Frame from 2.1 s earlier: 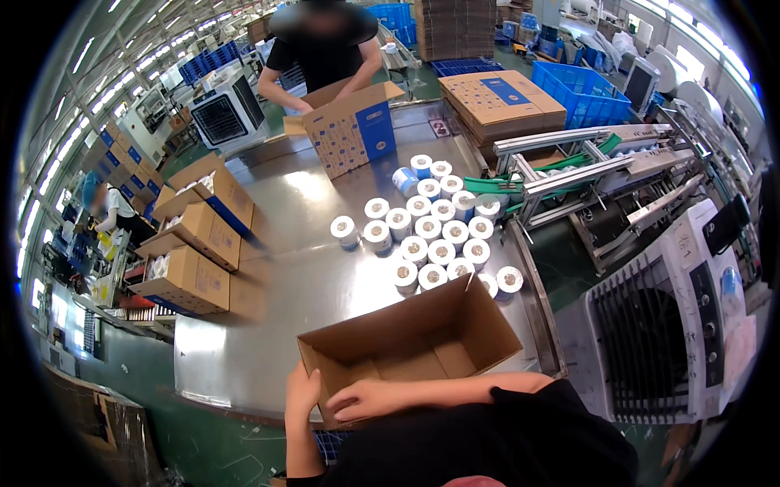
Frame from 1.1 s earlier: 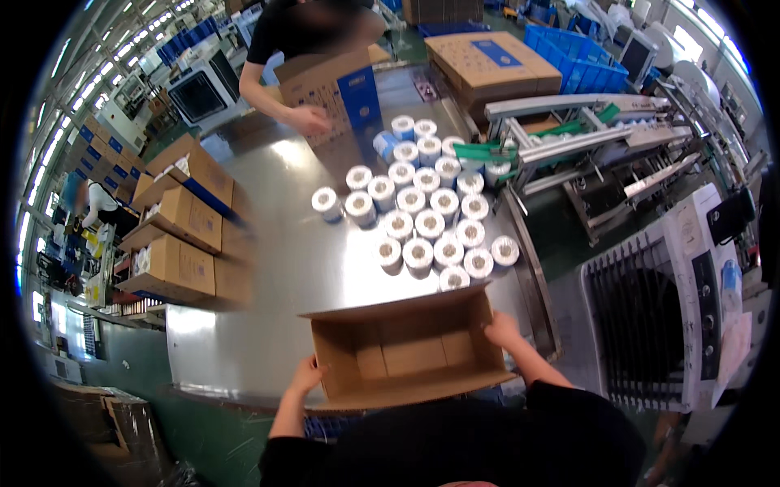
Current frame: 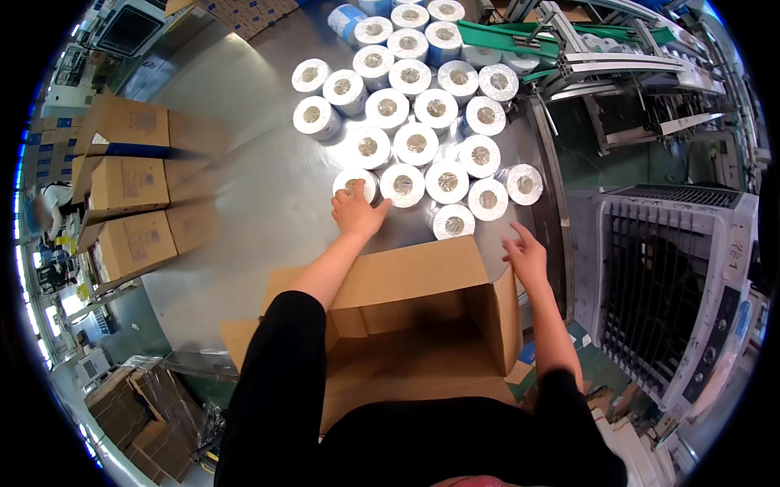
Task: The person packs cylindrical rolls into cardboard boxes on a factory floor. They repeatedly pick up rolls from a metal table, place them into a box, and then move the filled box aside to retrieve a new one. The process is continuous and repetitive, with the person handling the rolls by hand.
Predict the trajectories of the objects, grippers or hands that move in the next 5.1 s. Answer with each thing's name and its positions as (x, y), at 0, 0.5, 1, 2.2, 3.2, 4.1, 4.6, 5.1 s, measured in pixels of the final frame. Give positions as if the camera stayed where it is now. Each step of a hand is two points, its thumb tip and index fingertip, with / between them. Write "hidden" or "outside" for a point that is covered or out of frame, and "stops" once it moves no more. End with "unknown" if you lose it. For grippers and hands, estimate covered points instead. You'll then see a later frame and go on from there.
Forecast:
pair of blue-and-white wrapped rolls: (378, 186) (378, 188) (288, 205) (356, 323) (356, 323) hidden hidden hidden
pair of blue-and-white wrapped rolls: (470, 211) (470, 213) (587, 188) hidden (342, 320) stops
pair of blue-and-white wrapped rolls: (391, 145) (391, 145) (391, 145) (377, 153) (375, 303) stops
pair of blue-and-white wrapped rolls: (463, 169) (463, 169) (463, 169) (459, 185) (426, 331) (399, 301) stops
pair of blue-and-white wrapped rolls: hidden hidden hidden (427, 126) (427, 126) (426, 142) (410, 162) (306, 362)
pair of blue-and-white wrapped rolls: hidden hidden hidden hidden hidden (512, 159) (481, 163) (503, 154)
left hand: (385, 202)/(362, 182) (399, 189)/(377, 174) (247, 219)/(256, 202) (389, 171)/(378, 143) (401, 318)/(401, 305) (426, 177)/(425, 148) (417, 163)/(412, 149) (284, 374)/(282, 359)
right hand: (505, 238)/(509, 228) (457, 227)/(481, 202) (600, 222)/(624, 192) (464, 202)/(498, 178) (459, 385)/(435, 356) (533, 192)/(568, 192) (490, 180)/(499, 146) (515, 196)/(537, 147)

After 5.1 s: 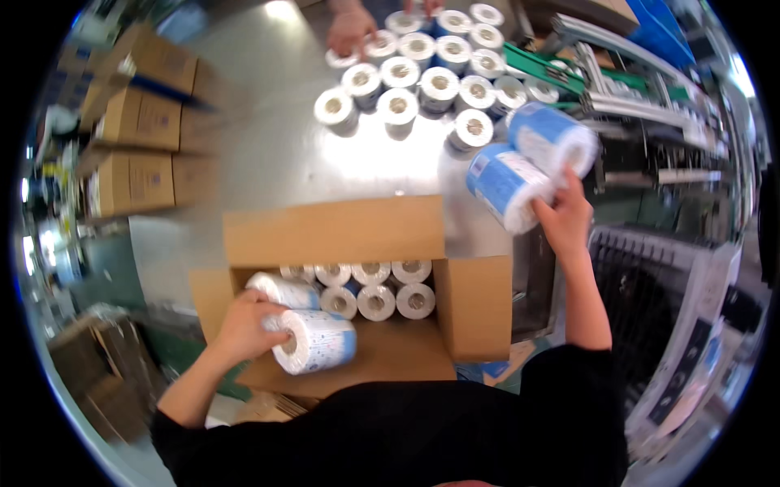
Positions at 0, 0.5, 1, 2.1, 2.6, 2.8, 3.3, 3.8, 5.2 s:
pair of blue-and-white wrapped rolls: (302, 323) (267, 300) (261, 303) (261, 303) (261, 303) (261, 303) (261, 303) (261, 303) hidden
pair of blue-and-white wrapped rolls: (530, 164) (318, 310) (323, 318) (334, 322) (291, 296) (297, 293) (297, 293) (297, 293) hidden
blue-and-white wrapped roll: (335, 110) (335, 110) (335, 110) (315, 280) hidden hidden hidden hidden hidden
pair of blue-and-white wrapped rolls: hidden (357, 79) (357, 79) (357, 79) (357, 79) (341, 89) (335, 108) (344, 306) (367, 301)
pair of blue-and-white wrapped rolls: hidden (461, 136) (461, 136) (461, 136) (461, 136) (461, 136) (469, 144) (484, 156) (424, 291)
left hand: (280, 330)/(281, 314) (273, 290)/(277, 281) (312, 137)/(310, 129) (297, 305)/(301, 286) (292, 165)/(302, 144) (323, 109)/(344, 93) (320, 117)/(322, 101) (331, 332)/(337, 309) (389, 115)/(413, 105)
right hand: (536, 200)/(562, 165) (332, 341)/(315, 327) (339, 325)/(322, 316) (343, 316)/(339, 300) (310, 313)/(309, 300) (445, 170)/(451, 154) (459, 154)/(489, 139) (504, 204)/(540, 148) (515, 185)/(531, 156)

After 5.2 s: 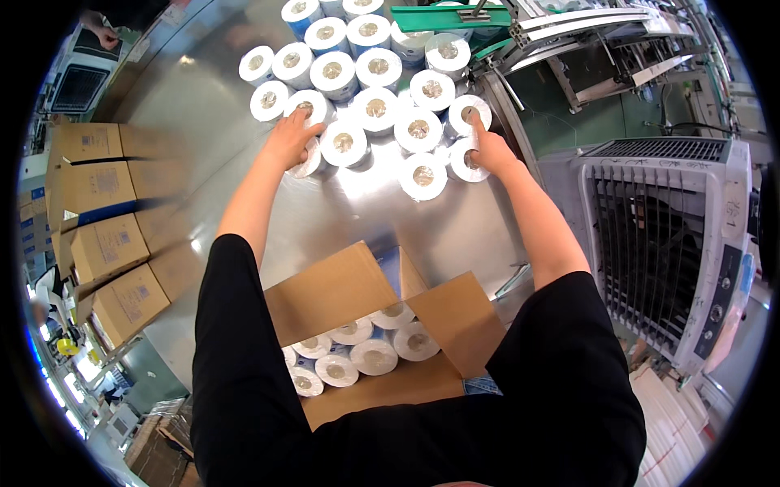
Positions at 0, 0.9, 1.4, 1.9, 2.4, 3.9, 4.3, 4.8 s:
brown cardboard box with blue print: (372, 335) (372, 335) (372, 335) (372, 335) (372, 335) (314, 349) (209, 364) (151, 368)
pair of blue-and-white wrapped rolls: (305, 131) (281, 376) (274, 378) (274, 378) hidden hidden hidden hidden
pair of blue-and-white wrapped rolls: (469, 138) (348, 402) (307, 394) hidden hidden hidden hidden hidden
pair of blue-and-white wrapped rolls: hidden (353, 145) (353, 145) (356, 158) (369, 391) hidden hidden hidden
pair of blue-and-white wrapped rolls: hidden (389, 228) (402, 193) (410, 185) (454, 138) hidden hidden hidden
left hand: (302, 151)/(321, 129) (283, 419)/(276, 405) (264, 231)/(275, 213) (361, 168)/(363, 154) (334, 397)/(341, 375) (300, 339)/(261, 331) (260, 380)/(225, 367) (239, 359)/(210, 352)
right hand: (471, 157)/(476, 116) (378, 409)/(341, 381) (400, 192)/(409, 158) (416, 203)/(419, 154) (489, 166)/(505, 100) (396, 332)/(398, 293) (290, 398)/(280, 377) (372, 346)/(376, 332)

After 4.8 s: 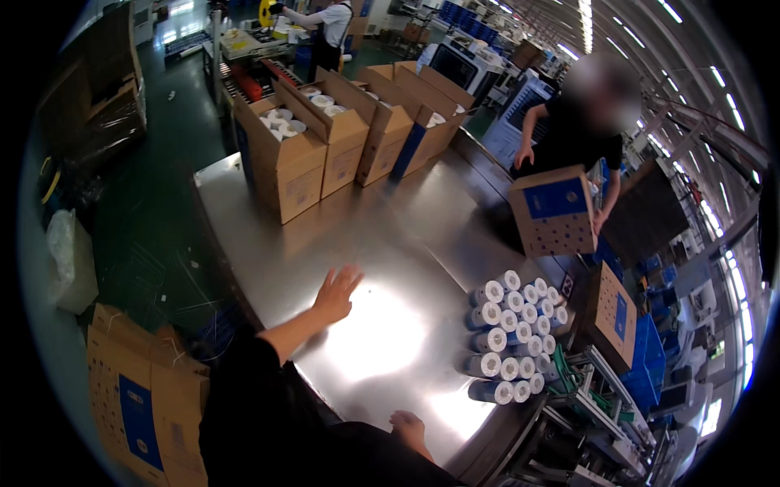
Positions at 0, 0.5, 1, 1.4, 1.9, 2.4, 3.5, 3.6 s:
brown cardboard box with blue print: (144, 402) (145, 417) (153, 419) (121, 460) outside (497, 476) (492, 456) (500, 460)
left hand: (347, 303)/(359, 276) (217, 406)/(208, 385) (221, 404)/(217, 395) (95, 396)/(84, 378) outside (413, 377)/(424, 349) (445, 419)/(430, 413) (455, 420)/(449, 416)
right hand: (395, 414)/(395, 413) (372, 439)/(376, 430) (380, 460)/(381, 452) (397, 431)/(398, 422) (480, 439)/(502, 428) (496, 459)/(517, 446) (472, 457)/(523, 440) (473, 458)/(525, 443)

